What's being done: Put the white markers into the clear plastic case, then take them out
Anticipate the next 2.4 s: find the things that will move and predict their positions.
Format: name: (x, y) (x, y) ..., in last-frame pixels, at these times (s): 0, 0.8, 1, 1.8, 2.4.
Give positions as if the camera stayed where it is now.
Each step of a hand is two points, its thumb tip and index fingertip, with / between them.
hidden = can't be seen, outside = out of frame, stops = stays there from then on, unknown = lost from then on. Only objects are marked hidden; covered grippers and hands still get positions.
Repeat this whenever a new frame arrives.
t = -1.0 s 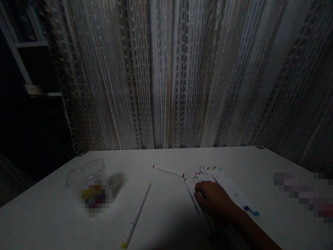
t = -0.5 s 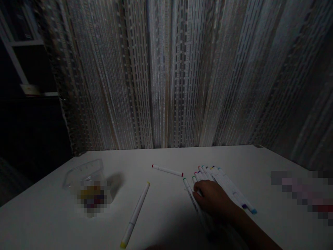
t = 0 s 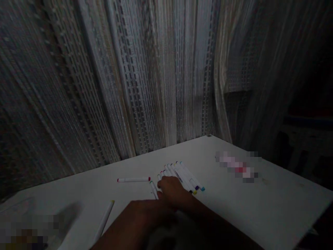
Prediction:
white marker with yellow caps: (105, 221) (135, 212) (142, 210) (130, 208) hidden
white marker with dark green caps: (157, 197) (156, 212) (151, 214) (132, 213) (131, 216)
left hand: (163, 233)/(174, 207) (156, 208)/(153, 188) (157, 210)/(155, 196) (136, 209)/(139, 197) (140, 182)/(147, 173)
right hand: (160, 191)/(162, 189) (155, 191)/(156, 186) (155, 192)/(153, 186) (162, 184)/(162, 183) (155, 196)/(156, 191)

